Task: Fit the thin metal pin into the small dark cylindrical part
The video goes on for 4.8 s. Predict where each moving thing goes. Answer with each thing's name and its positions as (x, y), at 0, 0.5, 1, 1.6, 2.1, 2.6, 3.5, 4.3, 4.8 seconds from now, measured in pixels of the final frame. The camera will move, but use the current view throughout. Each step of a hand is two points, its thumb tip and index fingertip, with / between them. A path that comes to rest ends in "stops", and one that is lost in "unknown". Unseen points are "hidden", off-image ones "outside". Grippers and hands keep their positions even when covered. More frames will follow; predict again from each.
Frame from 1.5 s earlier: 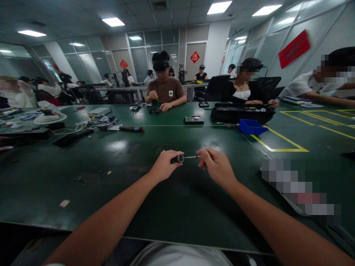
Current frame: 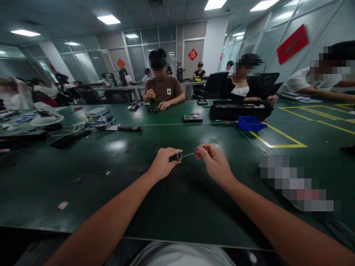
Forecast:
small dark cylinder: (176, 157) (175, 156) (176, 157) (176, 157) (176, 158) (176, 159) (169, 150) (176, 164) (139, 146)
small round metal insert: (179, 156) (179, 155) (179, 156) (179, 156) (180, 157) (180, 158) (182, 168) hidden hidden
left hand: (179, 161)/(182, 152) (179, 160)/(182, 151) (179, 161)/(183, 152) (179, 161)/(183, 151) (179, 162)/(183, 153) (180, 163)/(183, 153) (174, 151)/(173, 145) (182, 167)/(183, 164) (145, 136)/(145, 136)

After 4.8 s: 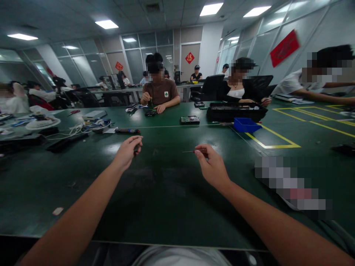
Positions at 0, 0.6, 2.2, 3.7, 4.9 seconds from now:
small dark cylinder: (136, 149) (47, 168) (59, 163) (170, 158) (171, 160)
thin metal pin tool with red handle: (194, 151) (191, 152) (191, 153) (188, 154) (188, 159)
left hand: (142, 139)/(142, 139) (51, 162)/(53, 158) (62, 161)/(62, 155) (176, 162)/(177, 154) (176, 165)/(178, 156)
right hand: (196, 150)/(194, 149) (194, 151)/(192, 150) (195, 147)/(194, 150) (193, 151)/(191, 150) (193, 153)/(188, 157)

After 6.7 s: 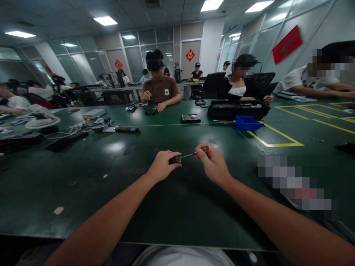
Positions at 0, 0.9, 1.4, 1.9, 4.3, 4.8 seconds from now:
small dark cylinder: (175, 160) (170, 151) (179, 157) (188, 161) hidden (28, 180)
thin metal pin tool with red handle: (192, 154) (198, 152) (202, 146) (202, 146) (199, 148) (197, 149)
small round metal insert: (179, 159) (191, 163) (191, 163) hidden hidden hidden
left hand: (180, 165)/(182, 155) (176, 154)/(175, 145) (186, 160)/(187, 160) (192, 164)/(192, 163) unknown
right hand: (197, 149)/(195, 151) (200, 147)/(199, 151) (206, 142)/(204, 145) (207, 142)/(204, 145) (203, 144)/(201, 146) (202, 144)/(200, 146)

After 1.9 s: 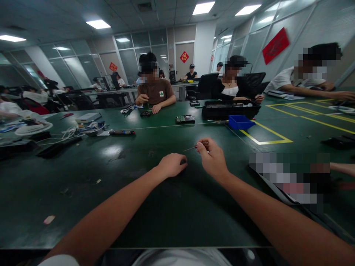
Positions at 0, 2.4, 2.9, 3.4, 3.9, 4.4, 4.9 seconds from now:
small dark cylinder: (183, 162) hidden (16, 189) (65, 164) (121, 162) (167, 160) (168, 160)
thin metal pin tool with red handle: (194, 147) (191, 149) (190, 149) (188, 151) (187, 153) (184, 155) (184, 155)
right hand: (199, 143)/(197, 145) (195, 145)/(194, 146) (194, 145)/(193, 147) (192, 146)/(191, 148) (187, 151)/(190, 156) (191, 151)/(189, 150) (188, 153)/(188, 154)

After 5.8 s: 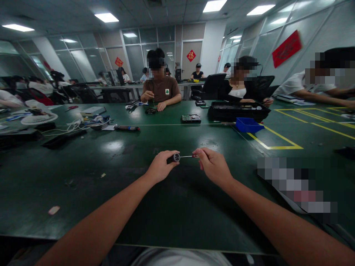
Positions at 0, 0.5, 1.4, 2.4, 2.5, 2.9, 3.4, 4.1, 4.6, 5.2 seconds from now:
right hand: (197, 150)/(192, 155) (197, 152)/(194, 150) (199, 147)/(197, 151) (198, 149)/(193, 155) (198, 149)/(193, 152) (197, 150)/(194, 149) (201, 145)/(199, 149) (195, 150)/(193, 152) (195, 150)/(193, 151) (194, 151)/(194, 156)

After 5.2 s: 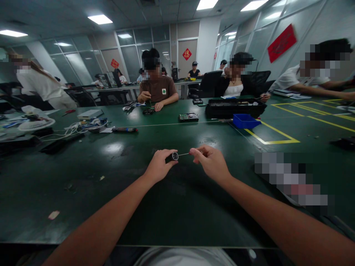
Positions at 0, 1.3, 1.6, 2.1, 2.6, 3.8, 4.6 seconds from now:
small dark cylinder: (172, 157) (172, 156) (172, 157) (171, 155) (171, 156) (183, 155) hidden
thin metal pin tool with red handle: (188, 153) (192, 152) (189, 153) (188, 151) (189, 151) (198, 144) (197, 145)
small round metal insert: (175, 156) (176, 156) (176, 157) (175, 155) hidden (189, 156) hidden
left hand: (176, 161)/(178, 151) (175, 160)/(179, 151) (175, 160)/(179, 152) (173, 158)/(177, 149) (174, 160)/(176, 150) (186, 158)/(187, 155) (170, 146)/(170, 151)
right hand: (191, 149)/(192, 155) (198, 143)/(198, 147) (194, 147)/(193, 149) (193, 148)/(192, 148) (195, 147)/(193, 148) (206, 142)/(203, 141) (205, 142)/(202, 142)

